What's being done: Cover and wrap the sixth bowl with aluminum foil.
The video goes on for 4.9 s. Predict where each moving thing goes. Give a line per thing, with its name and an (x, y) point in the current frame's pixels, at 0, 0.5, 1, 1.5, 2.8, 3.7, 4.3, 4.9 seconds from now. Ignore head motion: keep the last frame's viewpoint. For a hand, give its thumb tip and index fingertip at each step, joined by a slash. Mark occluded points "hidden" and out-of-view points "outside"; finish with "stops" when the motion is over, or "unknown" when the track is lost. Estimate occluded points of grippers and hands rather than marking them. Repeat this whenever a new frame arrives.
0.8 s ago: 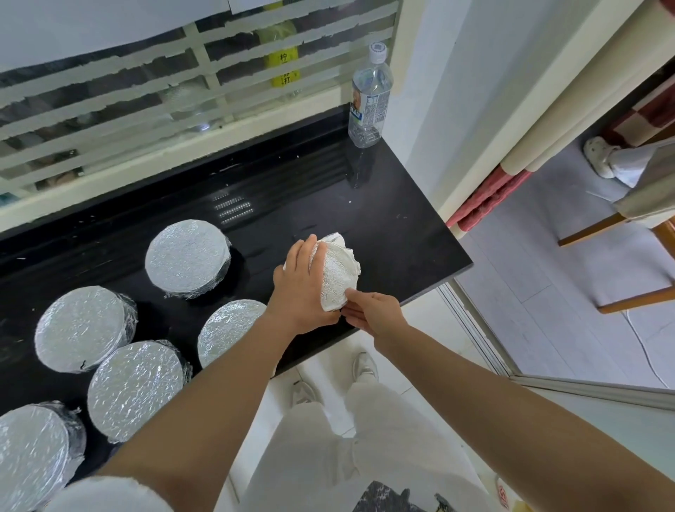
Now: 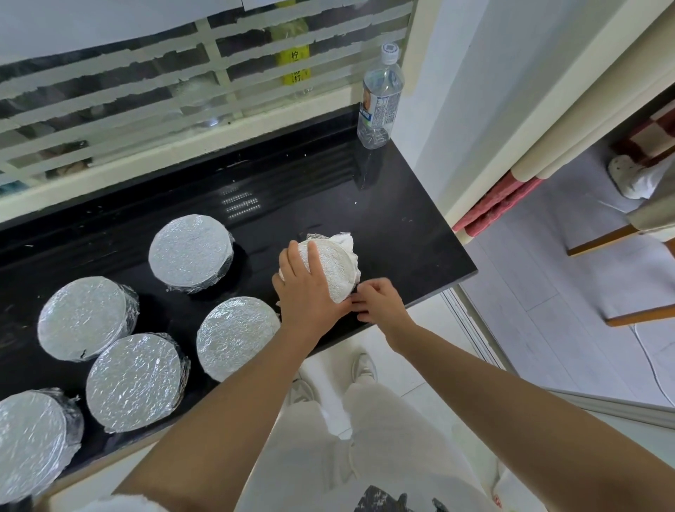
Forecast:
foil-covered bowl: (325, 270) (324, 269) (323, 271) (323, 272) (311, 276) stops
left hand: (354, 294)/(307, 243) (350, 297)/(307, 249) (348, 298)/(309, 251) (344, 305)/(311, 252) (339, 305)/(313, 255) (338, 301)/(315, 254) (339, 299)/(315, 255) (349, 294)/(290, 243)
right hand: (362, 289)/(356, 290) (354, 268)/(351, 276) (355, 284)/(348, 265) (353, 284)/(355, 285) (346, 279)/(343, 260) (343, 277)/(346, 281) (344, 281)/(338, 277) (340, 281)/(338, 284)

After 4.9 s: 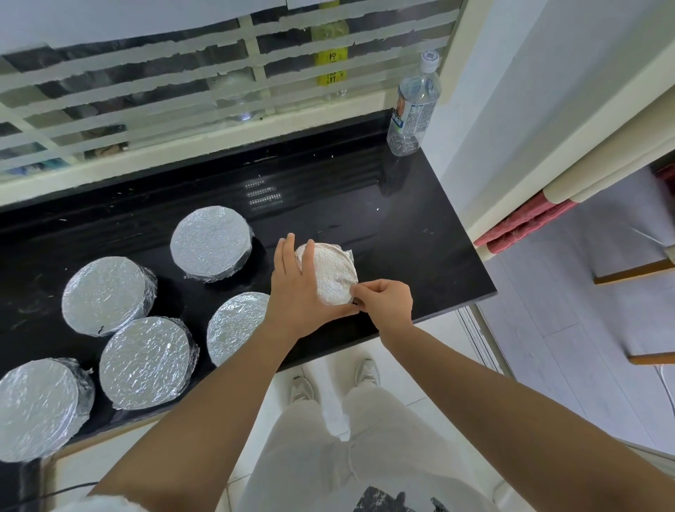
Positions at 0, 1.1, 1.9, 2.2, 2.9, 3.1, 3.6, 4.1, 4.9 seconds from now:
left hand: (361, 302)/(308, 244) (363, 290)/(305, 257) (350, 300)/(308, 256) (349, 299)/(310, 255) (347, 306)/(312, 255) (347, 302)/(313, 254) (346, 304)/(312, 256) (345, 308)/(310, 255) (348, 313)/(307, 244)
right hand: (354, 288)/(351, 291) (365, 287)/(350, 299) (357, 269)/(356, 269) (357, 277)/(350, 271) (354, 285)/(326, 239) (352, 285)/(337, 268) (351, 278)/(337, 271) (355, 277)/(346, 271) (342, 292)/(337, 275)

